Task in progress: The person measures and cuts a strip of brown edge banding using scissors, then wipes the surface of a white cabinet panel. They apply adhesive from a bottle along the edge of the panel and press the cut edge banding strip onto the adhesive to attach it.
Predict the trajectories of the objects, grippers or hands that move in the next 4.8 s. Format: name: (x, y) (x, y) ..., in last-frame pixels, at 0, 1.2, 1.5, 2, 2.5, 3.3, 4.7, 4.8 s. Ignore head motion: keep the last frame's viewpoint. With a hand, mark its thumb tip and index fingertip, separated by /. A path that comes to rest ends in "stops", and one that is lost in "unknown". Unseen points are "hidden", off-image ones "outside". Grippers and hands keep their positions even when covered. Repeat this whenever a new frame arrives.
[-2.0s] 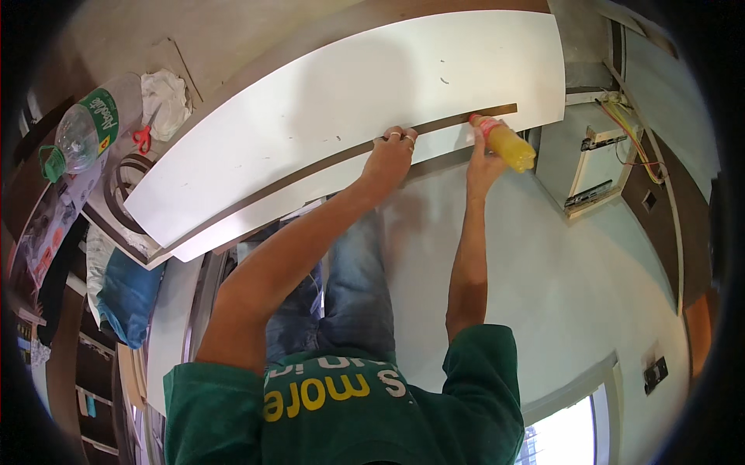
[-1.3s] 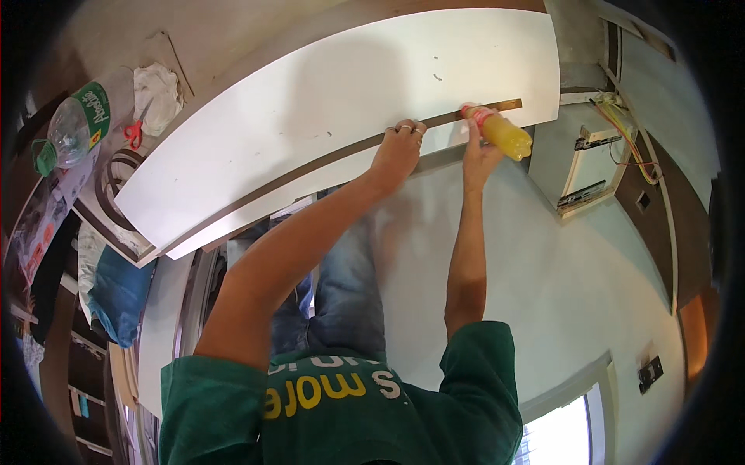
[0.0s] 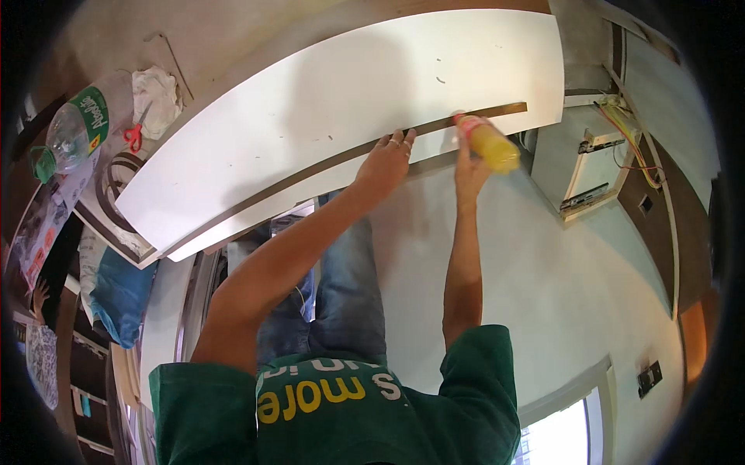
yellow glue bottle with red cap: (489, 143) (520, 135) (516, 142) (493, 142) (466, 146) (486, 142) (497, 134) (499, 136)
right hand: (464, 131)/(483, 123) (495, 122)/(500, 120) (495, 125)/(500, 124) (457, 134)/(477, 123) (451, 131)/(466, 125) (454, 133)/(474, 125) (467, 124)/(485, 116) (463, 125)/(480, 116)

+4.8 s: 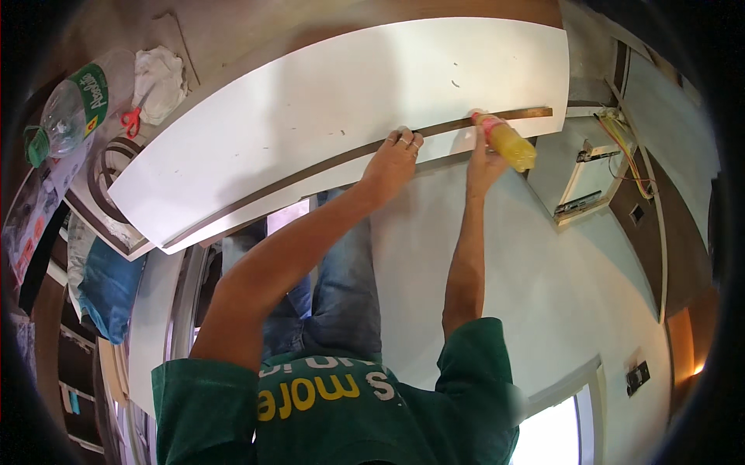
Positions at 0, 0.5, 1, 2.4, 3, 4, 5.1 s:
yellow glue bottle with red cap: (508, 142) (505, 144) (503, 149) (514, 138) (483, 150) (457, 161) (457, 156)
right hand: (474, 129)/(490, 122) (480, 128)/(497, 124) (474, 137)/(492, 129) (485, 122)/(502, 116) (449, 139)/(471, 130) (441, 146)/(459, 137) (438, 138)/(458, 131)

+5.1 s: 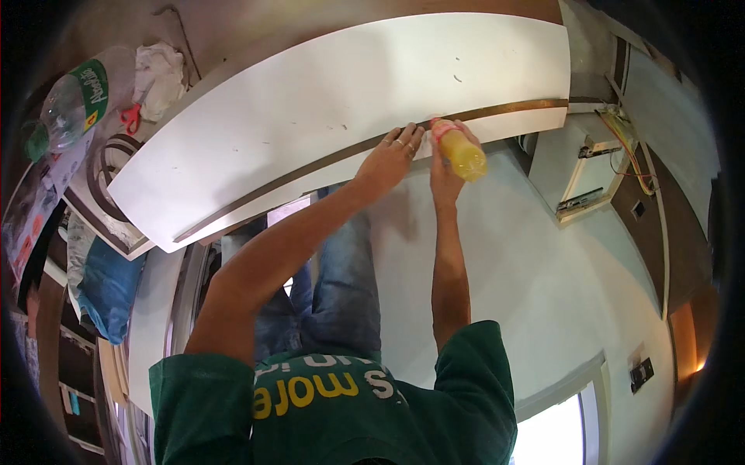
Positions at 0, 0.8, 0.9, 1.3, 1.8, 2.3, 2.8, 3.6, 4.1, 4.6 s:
yellow glue bottle with red cap: (460, 150) (485, 147) (475, 148) (477, 145) (451, 151) (463, 151) (516, 171) (242, 252) (323, 267) (277, 252)
long brown edge banding strip: (368, 144) (362, 146) (363, 145) (358, 147) (354, 148) (354, 148) (342, 162) (350, 193) stops
left hand: (404, 159)/(420, 135) (400, 159)/(414, 137) (392, 165)/(402, 143) (383, 169)/(390, 148) (384, 169)/(393, 147) (381, 168)/(392, 146) (332, 188)/(346, 167) (183, 225)/(189, 213) outside outside
right hand: (441, 133)/(461, 125) (451, 134)/(471, 125) (451, 134)/(474, 127) (436, 136)/(458, 126) (433, 139)/(448, 132) (444, 139)/(463, 131) (533, 176)/(524, 159) (254, 251)/(234, 240) (331, 277)/(307, 256) (291, 256)/(278, 237)

